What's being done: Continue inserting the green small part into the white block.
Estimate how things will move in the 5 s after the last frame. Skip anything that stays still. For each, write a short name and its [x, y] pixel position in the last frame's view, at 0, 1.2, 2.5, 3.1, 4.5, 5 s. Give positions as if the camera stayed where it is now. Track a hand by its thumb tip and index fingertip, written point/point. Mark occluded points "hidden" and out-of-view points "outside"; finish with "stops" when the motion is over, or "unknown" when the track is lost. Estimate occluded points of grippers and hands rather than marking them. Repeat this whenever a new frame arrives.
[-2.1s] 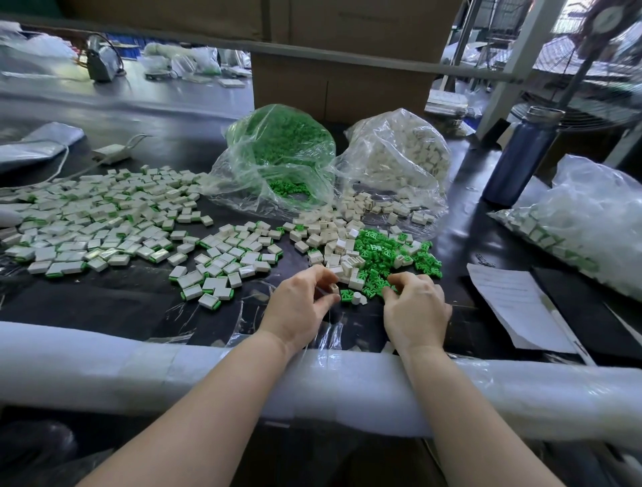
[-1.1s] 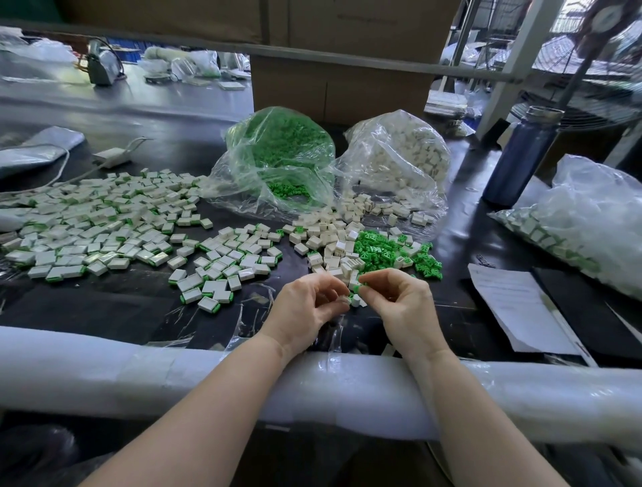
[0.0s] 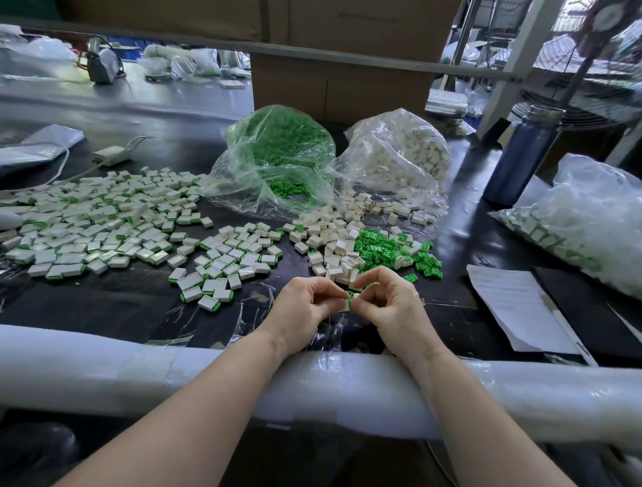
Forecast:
right hand: [349, 303]/[352, 289] [349, 300]/[351, 305] [346, 299]/[351, 302] [341, 286]/[329, 300] [342, 297]/[333, 304] [342, 299]/[336, 306]

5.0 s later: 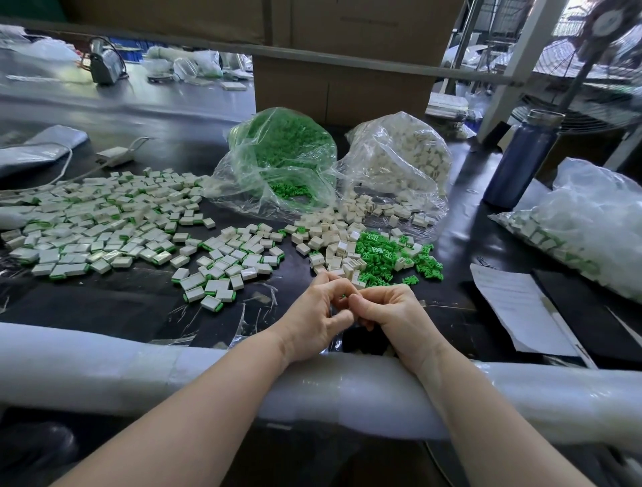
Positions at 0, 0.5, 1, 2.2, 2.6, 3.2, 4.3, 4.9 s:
left hand: [352, 310]/[361, 305] [355, 310]/[362, 307] [354, 310]/[363, 306] [355, 311]/[362, 305] [357, 309]/[361, 308] [356, 313]/[364, 309] [355, 297]/[358, 292] [355, 302]/[361, 295]
right hand: [344, 300]/[337, 307] [345, 300]/[337, 307] [344, 300]/[337, 307] [345, 300]/[338, 308] [345, 298]/[336, 305] [345, 301]/[339, 309] [361, 271]/[343, 284] [352, 291]/[353, 295]

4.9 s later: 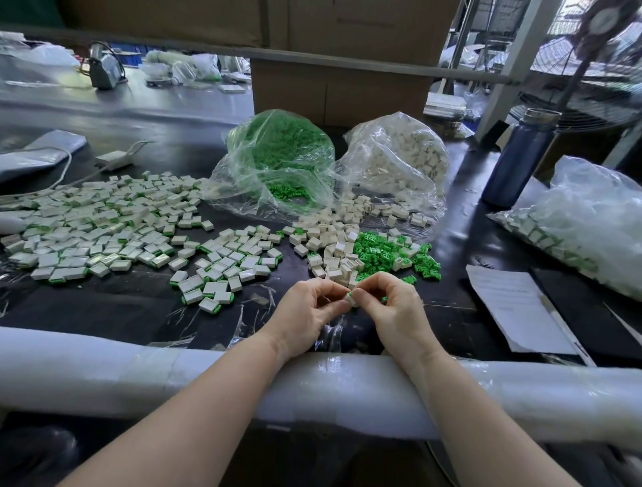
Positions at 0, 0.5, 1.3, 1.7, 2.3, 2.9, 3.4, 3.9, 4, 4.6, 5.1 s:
small white block: [349, 299] [299, 279] [272, 272] stops
small green insert: [350, 295] hidden hidden [275, 278] stops
small white block: hidden [357, 298] [357, 298] [357, 298] [357, 298] [351, 306] [340, 290] [337, 288] [339, 289] [343, 293] [345, 301]
left hand: [353, 302]/[358, 295] [311, 279]/[318, 266] [322, 289]/[320, 265] [340, 300]/[359, 267] [345, 296]/[359, 271] [355, 295]/[355, 289] [338, 289]/[346, 278] [343, 295]/[352, 284] [341, 293]/[348, 284] [342, 291]/[347, 289] [344, 297]/[353, 295]
right hand: [349, 292]/[350, 296] [385, 277]/[385, 283] [389, 291]/[389, 285] [390, 293]/[385, 284] [387, 293]/[390, 287] [378, 285]/[372, 279] [359, 295]/[344, 284] [355, 291]/[360, 285] [355, 292]/[358, 286] [354, 294]/[357, 291] [350, 300]/[353, 293]

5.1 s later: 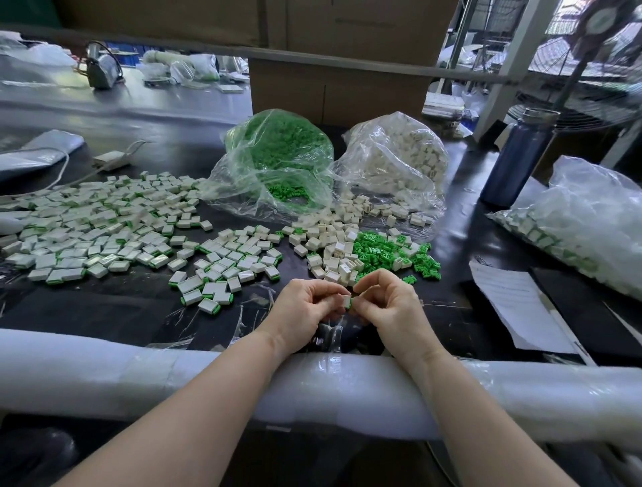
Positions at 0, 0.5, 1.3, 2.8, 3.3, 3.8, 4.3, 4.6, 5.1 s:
left hand: [344, 297]/[354, 295] [343, 298]/[353, 298] [347, 299]/[350, 305] [351, 297]/[359, 291] [351, 309]/[359, 304] [350, 308]/[358, 305] [350, 306]/[358, 302] [346, 295]/[350, 293] [350, 297]/[348, 296]
right hand: [351, 300]/[353, 293] [348, 302]/[354, 295] [351, 297]/[350, 303] [342, 287]/[332, 295] [341, 298]/[333, 307] [342, 296]/[334, 306] [342, 294]/[334, 306] [347, 288]/[344, 289] [349, 291]/[350, 293]

